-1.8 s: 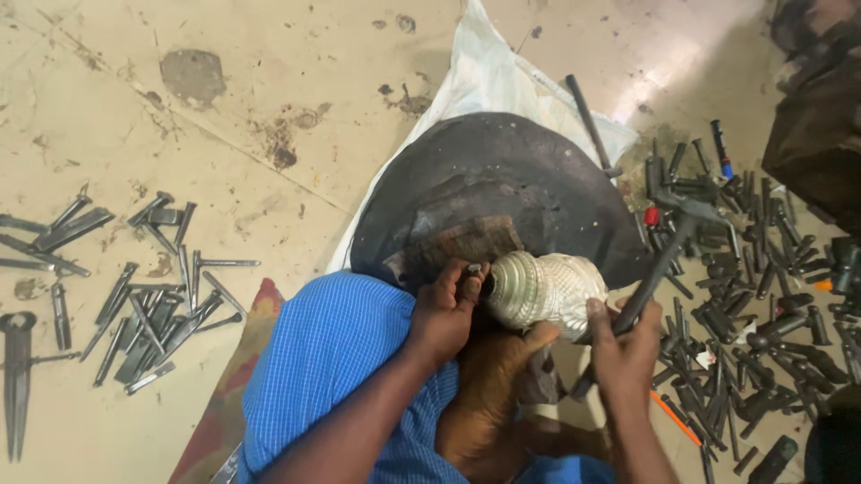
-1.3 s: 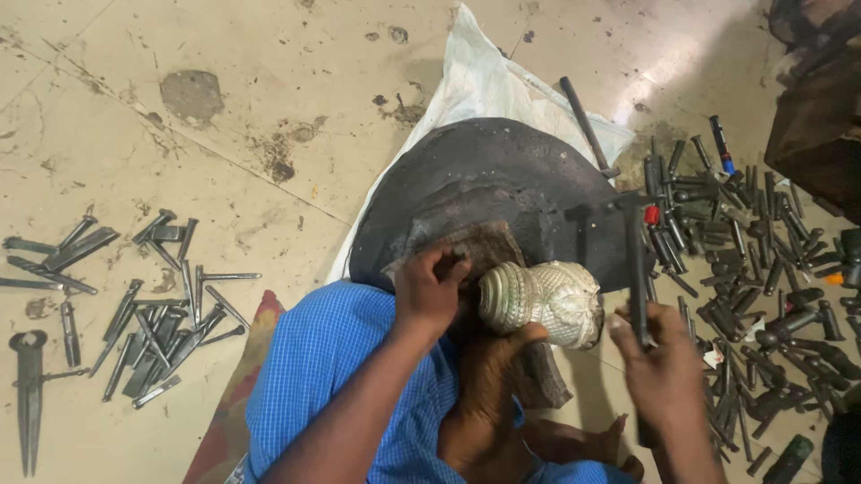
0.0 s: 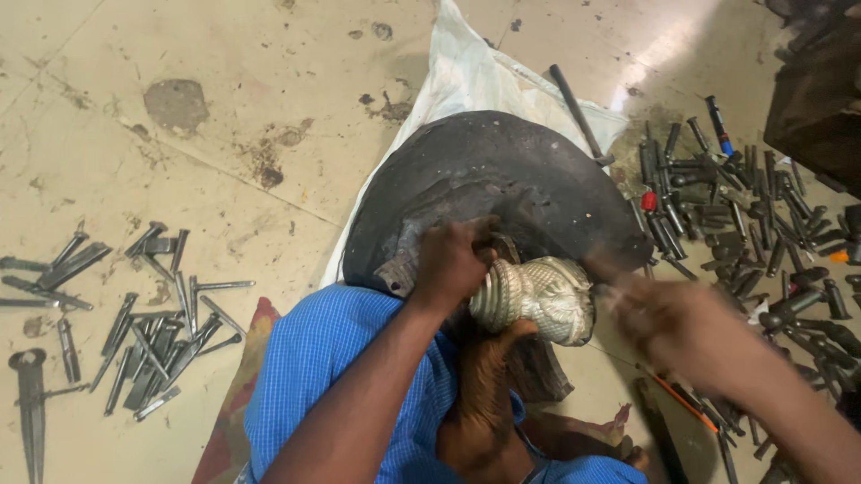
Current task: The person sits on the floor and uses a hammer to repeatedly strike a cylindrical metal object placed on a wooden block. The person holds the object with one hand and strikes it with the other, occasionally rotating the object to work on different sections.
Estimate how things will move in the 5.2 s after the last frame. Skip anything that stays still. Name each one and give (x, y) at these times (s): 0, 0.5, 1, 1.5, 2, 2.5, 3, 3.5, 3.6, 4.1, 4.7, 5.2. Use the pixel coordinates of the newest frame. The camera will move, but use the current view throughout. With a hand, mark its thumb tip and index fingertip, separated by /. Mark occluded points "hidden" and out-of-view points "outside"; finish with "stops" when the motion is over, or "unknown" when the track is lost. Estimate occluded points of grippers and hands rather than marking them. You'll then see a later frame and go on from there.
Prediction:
dark-handled hammer: (585, 255) (652, 197) (584, 291) (533, 317) (546, 335) (589, 335) (559, 353) (617, 340) (673, 338) (601, 290) (588, 244) (564, 196)
small steel punch: (491, 239) (491, 255) (480, 267) (465, 287) (456, 296) (452, 307) (456, 316) (419, 325) (400, 297) (428, 293) (432, 231) (452, 222)
left hand: (497, 248)/(497, 233) (491, 264)/(489, 253) (477, 277)/(479, 262) (463, 293)/(464, 276) (448, 304)/(453, 285) (437, 317)/(443, 295) (436, 328)/(447, 305) (409, 333)/(419, 311) (402, 318)/(401, 298) (435, 301)/(429, 288) (435, 239)/(430, 234) (458, 228)/(450, 213)
right hand: (631, 291)/(607, 238) (648, 301)/(648, 251) (607, 354)/(607, 303) (576, 389)/(565, 356) (577, 396)/(577, 359) (582, 400)/(582, 362) (567, 417)/(563, 389) (592, 393)/(602, 372) (605, 389)/(622, 375) (531, 313)/(570, 311) (591, 310)/(597, 300) (583, 260)/(576, 212)

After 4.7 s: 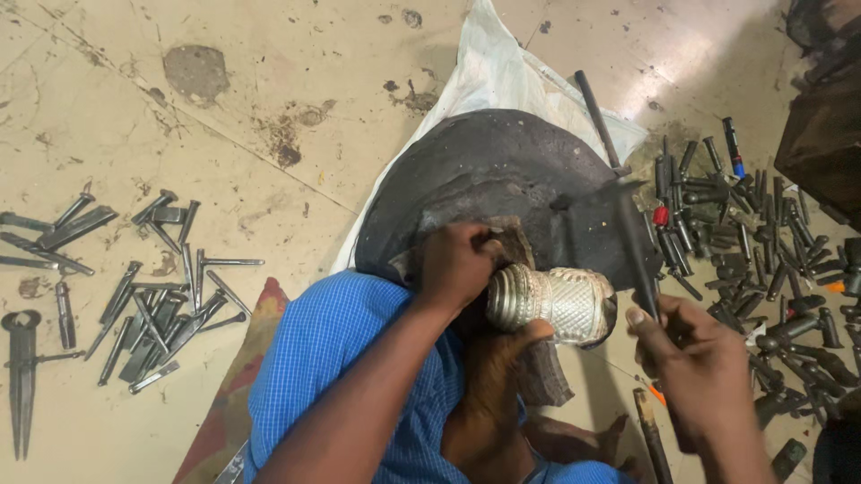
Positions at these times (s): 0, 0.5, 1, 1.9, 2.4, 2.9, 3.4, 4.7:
dark-handled hammer: (638, 262) (627, 217) (589, 241) (557, 263) (527, 298) (614, 282) (593, 305) (731, 305)
small steel punch: (492, 234) (511, 227) (501, 238) (479, 264) (471, 277) (469, 284) (475, 290) (448, 320)
left hand: (496, 242)/(489, 236) (518, 234)/(509, 219) (502, 244)/(499, 234) (475, 267)/(477, 252) (461, 286)/(468, 265) (456, 295)/(466, 271) (461, 300)/(469, 276) (450, 333)/(449, 317)
right hand: (636, 323)/(638, 314) (641, 278)/(634, 233) (637, 292)/(628, 252) (605, 333)/(605, 289) (593, 357)/(584, 317) (614, 366)/(619, 312) (602, 384)/(599, 337) (672, 354)/(691, 337)

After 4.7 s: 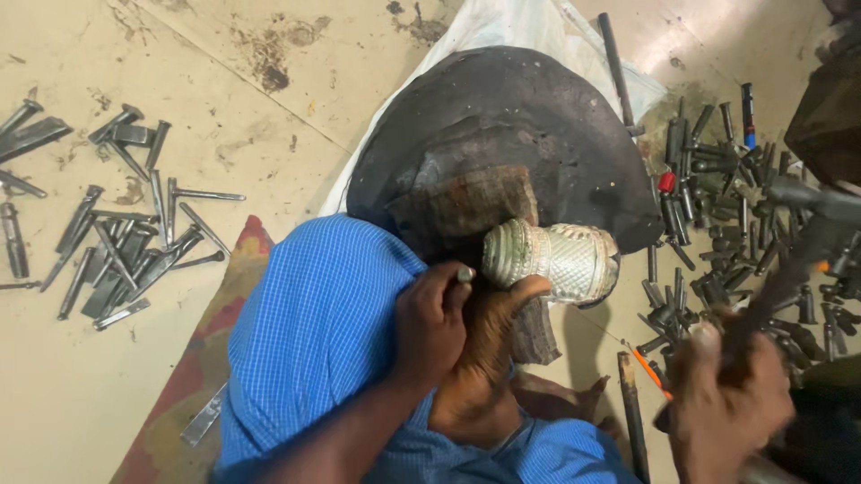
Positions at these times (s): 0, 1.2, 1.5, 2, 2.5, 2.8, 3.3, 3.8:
embossed silver vessel: (552, 261) (594, 277) (595, 273) (594, 262) (589, 271) (585, 270) (593, 261) (553, 200)
dark-handled hammer: (780, 280) (779, 311) (796, 313) (742, 276) (699, 267) (717, 283) (825, 250) (687, 132)
small steel punch: (463, 277) (633, 224) (609, 203) (636, 149) (624, 144) (614, 179) (647, 205) (546, 152)
left hand: (465, 291)/(464, 274) (666, 235)/(663, 210) (631, 203)/(616, 189) (634, 147)/(649, 134) (622, 129)/(631, 141) (608, 193)/(628, 169) (666, 203)/(668, 207) (572, 149)/(575, 128)
right hand: (706, 327)/(726, 311) (660, 364)/(709, 350) (678, 342)/(730, 353) (641, 304)/(676, 307) (610, 296)/(642, 291) (636, 305)/(672, 303) (708, 309)/(753, 296) (609, 226)/(679, 200)

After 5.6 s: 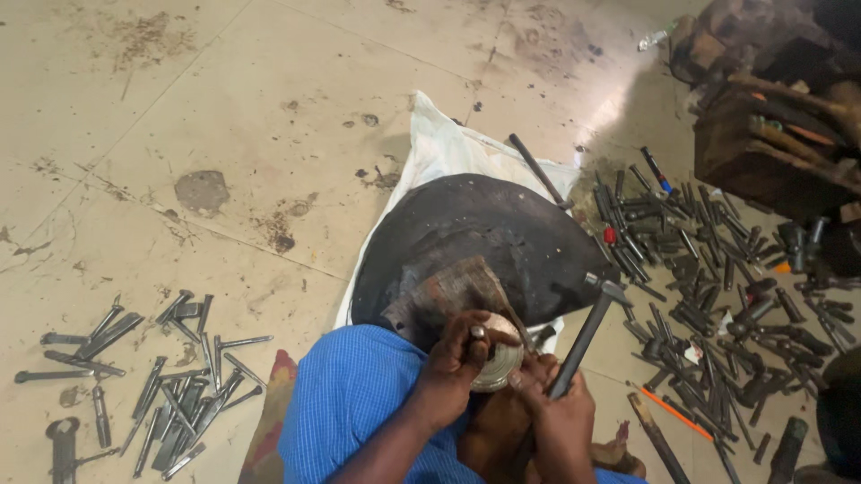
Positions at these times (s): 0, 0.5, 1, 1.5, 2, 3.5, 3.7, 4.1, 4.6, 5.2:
embossed silver vessel: (495, 355) (518, 356) (509, 357) stops
dark-handled hammer: (583, 340) (638, 347) (646, 346) (650, 354) (602, 354) (610, 331) (554, 368) (610, 357) (600, 399) (631, 340)
small steel punch: (476, 335) (491, 311) (485, 288) (521, 286) (508, 299) (467, 338) (463, 345) (445, 352) (466, 352) (464, 333)
left hand: (481, 339)/(489, 325) (504, 316)/(510, 308) (488, 300)/(492, 283) (519, 301)/(523, 285) (503, 307)/(512, 297) (468, 346)/(471, 334) (469, 350)/(470, 334) (457, 354)/(455, 339) (469, 357)/(468, 342) (469, 339)/(473, 327)
right hand: (517, 377)/(545, 375) (606, 407)/(615, 396) (644, 416)/(645, 395) (662, 426)/(676, 394) (654, 441)/(666, 399) (658, 461)/(660, 406) (653, 482)/(642, 419) (678, 483)/(674, 423) outside/(673, 426) (687, 470)/(686, 411)

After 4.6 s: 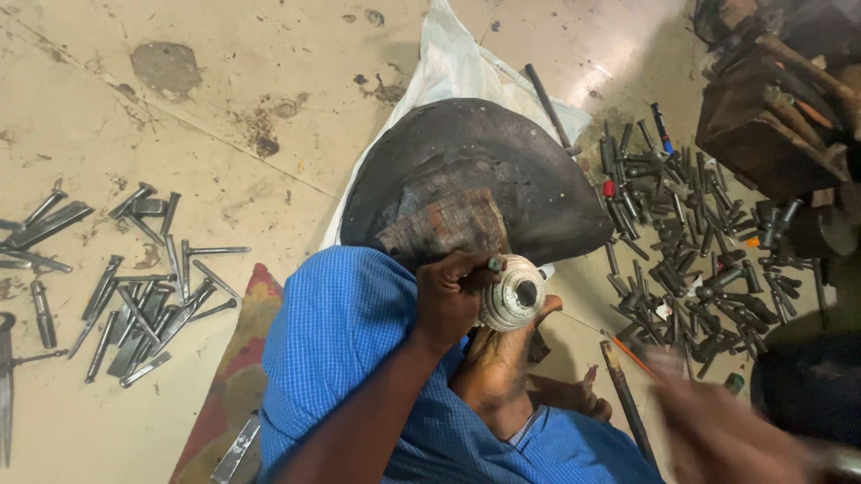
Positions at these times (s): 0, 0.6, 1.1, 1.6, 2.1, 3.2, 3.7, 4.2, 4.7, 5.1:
embossed silver vessel: (511, 293) (511, 293) (511, 293) (511, 293) (511, 293) (504, 275) (522, 286) (507, 278) stops
dark-handled hammer: (619, 323) (662, 269) (662, 225) (602, 211) (569, 137) (540, 169) (596, 210) (612, 224) (624, 224) (599, 209)
small steel punch: (494, 266) (491, 249) (496, 220) (486, 209) (478, 214) (445, 224) (535, 205) (456, 180) (508, 212) (512, 212)
left hand: (496, 272)/(498, 257) (495, 256)/(502, 244) (501, 229)/(505, 219) (492, 213)/(490, 206) (483, 220)/(486, 210) (454, 223)/(455, 216) (543, 204)/(542, 194) (467, 186)/(465, 180) (513, 211)/(512, 208) (513, 217)/(514, 209)
right hand: (684, 401)/(690, 349) (696, 387)/(706, 336) (702, 349)/(715, 296) (663, 288)/(673, 246) (644, 208)/(637, 169) (551, 246)/(545, 237) (539, 279)/(561, 275) (577, 279)/(588, 281) (669, 305)/(672, 260) (679, 267)/(671, 234)

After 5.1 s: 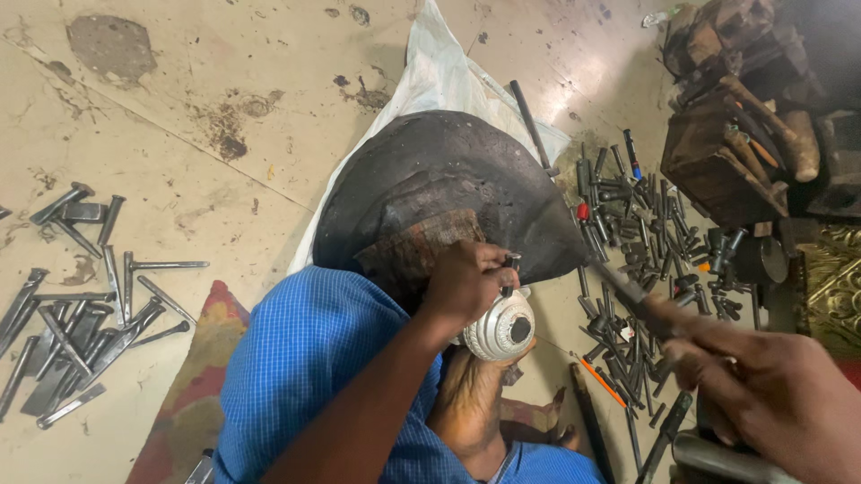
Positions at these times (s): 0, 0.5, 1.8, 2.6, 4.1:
dark-handled hammer: (605, 276) (664, 173) (572, 286) (529, 291) (634, 214)
small steel punch: (511, 268) (502, 273) (469, 298) (453, 317) (510, 268)
left hand: (513, 273)/(514, 264) (505, 279)/(506, 266) (478, 310)/(480, 295) (462, 327)/(461, 312) (517, 277)/(517, 268)
right hand: (690, 351)/(678, 310) (698, 303)/(689, 255) (659, 382)/(639, 328) outside/(619, 367) (686, 321)/(677, 275)

